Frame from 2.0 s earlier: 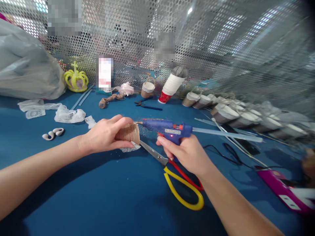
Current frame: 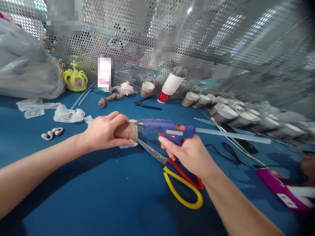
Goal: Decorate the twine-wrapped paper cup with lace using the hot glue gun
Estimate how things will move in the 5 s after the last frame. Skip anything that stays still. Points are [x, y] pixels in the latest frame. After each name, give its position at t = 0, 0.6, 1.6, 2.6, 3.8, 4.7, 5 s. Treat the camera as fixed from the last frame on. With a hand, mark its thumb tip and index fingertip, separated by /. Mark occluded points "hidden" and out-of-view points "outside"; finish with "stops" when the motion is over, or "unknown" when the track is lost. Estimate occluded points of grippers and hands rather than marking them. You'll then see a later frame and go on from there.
left hand: [132, 142]/[126, 123] [132, 144]/[127, 123] [134, 147]/[130, 113] [133, 148]/[130, 113] [133, 143]/[126, 109] [131, 140]/[124, 106] [133, 142]/[127, 109]
right hand: [160, 138]/[171, 152] [159, 137]/[169, 151] [157, 137]/[159, 148] [157, 141]/[161, 151] [163, 138]/[167, 149] [163, 138]/[172, 154] [162, 137]/[169, 151]

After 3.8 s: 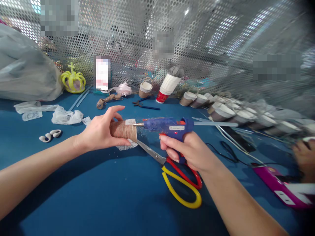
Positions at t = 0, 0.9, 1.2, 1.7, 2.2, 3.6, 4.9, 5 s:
left hand: [130, 144]/[124, 110] [129, 140]/[122, 107] [131, 143]/[124, 110] [130, 139]/[121, 108] [129, 134]/[119, 109] [128, 137]/[122, 111] [129, 143]/[123, 110] [130, 144]/[125, 111]
right hand: [160, 138]/[164, 149] [160, 138]/[169, 153] [159, 137]/[167, 151] [158, 138]/[166, 153] [159, 140]/[170, 156] [160, 140]/[177, 158] [161, 136]/[169, 151] [160, 136]/[163, 148]

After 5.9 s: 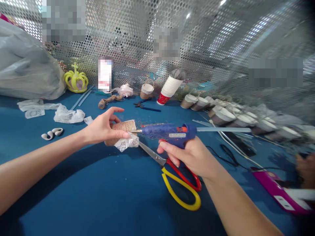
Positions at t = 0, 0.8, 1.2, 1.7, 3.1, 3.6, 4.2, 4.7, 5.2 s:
twine-wrapped paper cup: [121, 130] [123, 132] [127, 136] [122, 130] [121, 127] [125, 131] [126, 132] [121, 125] [121, 125]
blue hot glue gun: [170, 133] [171, 130] [171, 129] [170, 133] [169, 134] [170, 131] [170, 129] [171, 132] [173, 119]
white lace strip: [127, 142] [128, 145] [130, 150] [128, 143] [126, 139] [128, 144] [129, 146] [127, 135] [127, 134]
left hand: [130, 134]/[123, 112] [131, 142]/[126, 113] [133, 151]/[129, 114] [131, 139]/[125, 112] [129, 133]/[122, 110] [132, 144]/[126, 111] [132, 146]/[126, 111] [129, 128]/[121, 109] [129, 127]/[121, 111]
right hand: [160, 141]/[161, 153] [161, 140]/[161, 151] [161, 138]/[160, 148] [159, 141]/[161, 152] [159, 142]/[161, 153] [160, 140]/[160, 150] [160, 137]/[159, 148] [160, 140]/[161, 151] [166, 124]/[169, 130]

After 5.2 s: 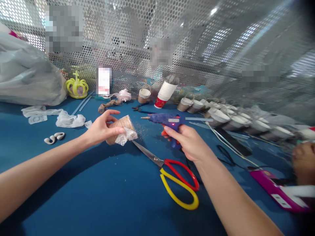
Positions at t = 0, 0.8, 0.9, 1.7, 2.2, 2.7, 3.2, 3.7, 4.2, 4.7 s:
twine-wrapped paper cup: [120, 128] [120, 129] [120, 130] [120, 129] [119, 130] [119, 131] [119, 134] [118, 137] stops
blue hot glue gun: [168, 121] [169, 125] [168, 126] [168, 127] [165, 130] [165, 130] [165, 130] [164, 132] stops
white lace strip: [126, 136] [129, 134] [129, 134] [133, 133] [131, 137] [131, 137] [130, 142] [129, 146] stops
left hand: [127, 130]/[120, 114] [128, 126]/[126, 126] [127, 124]/[126, 126] [128, 128]/[125, 122] [128, 129]/[122, 124] [128, 130]/[122, 124] [129, 130]/[124, 128] [127, 126]/[125, 131] [127, 125]/[124, 130] [126, 123]/[125, 130]
right hand: [162, 126]/[165, 132] [160, 134]/[157, 140] [159, 135]/[158, 143] [159, 137]/[161, 145] [157, 139]/[169, 151] [158, 139]/[173, 153] [157, 139]/[162, 148] [156, 141]/[160, 149] [157, 143]/[160, 151] [155, 141]/[158, 148]

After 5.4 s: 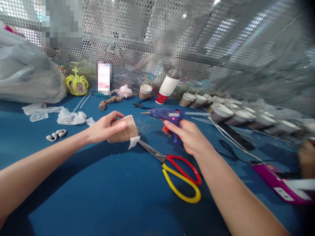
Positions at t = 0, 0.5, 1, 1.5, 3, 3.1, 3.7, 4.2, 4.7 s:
twine-wrapped paper cup: [122, 130] [121, 127] [121, 130] [135, 127] [126, 137] [126, 137] [122, 141] [121, 145] [119, 147]
blue hot glue gun: [169, 116] [153, 125] hidden hidden hidden hidden hidden [157, 124] [157, 124]
white lace strip: [133, 142] [134, 134] [132, 136] [145, 127] [130, 127] [131, 127] [128, 133] [127, 138] [127, 140]
left hand: [128, 122]/[125, 121] [124, 108]/[129, 119] [122, 107]/[134, 129] [138, 148]/[134, 114] [123, 111]/[119, 113] [123, 112]/[119, 114] [127, 116]/[122, 119] [129, 121]/[124, 124] [127, 121]/[135, 140]
right hand: [162, 121]/[164, 128] [154, 126]/[158, 127] [137, 139]/[138, 137] [145, 126]/[147, 128] [137, 141]/[142, 143] [136, 141]/[142, 144] [134, 147]/[142, 150] [134, 153]/[140, 156] [135, 155]/[140, 157]

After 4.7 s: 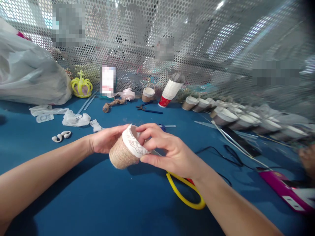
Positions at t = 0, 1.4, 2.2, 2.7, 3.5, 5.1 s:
twine-wrapped paper cup: [125, 149] [134, 138] [133, 138] [136, 141] stops
white lace strip: [132, 143] [141, 129] [138, 127] [142, 131] stops
left hand: [132, 124]/[140, 143] [136, 128]/[135, 126] [133, 127]/[132, 127] [136, 130]/[135, 127] [144, 140]/[135, 128] [136, 129]/[137, 132]
right hand: [141, 158]/[146, 161] [146, 130]/[147, 132] [146, 133]/[148, 136] [148, 129]/[149, 132] [144, 132]/[148, 130] [152, 131]/[150, 136]

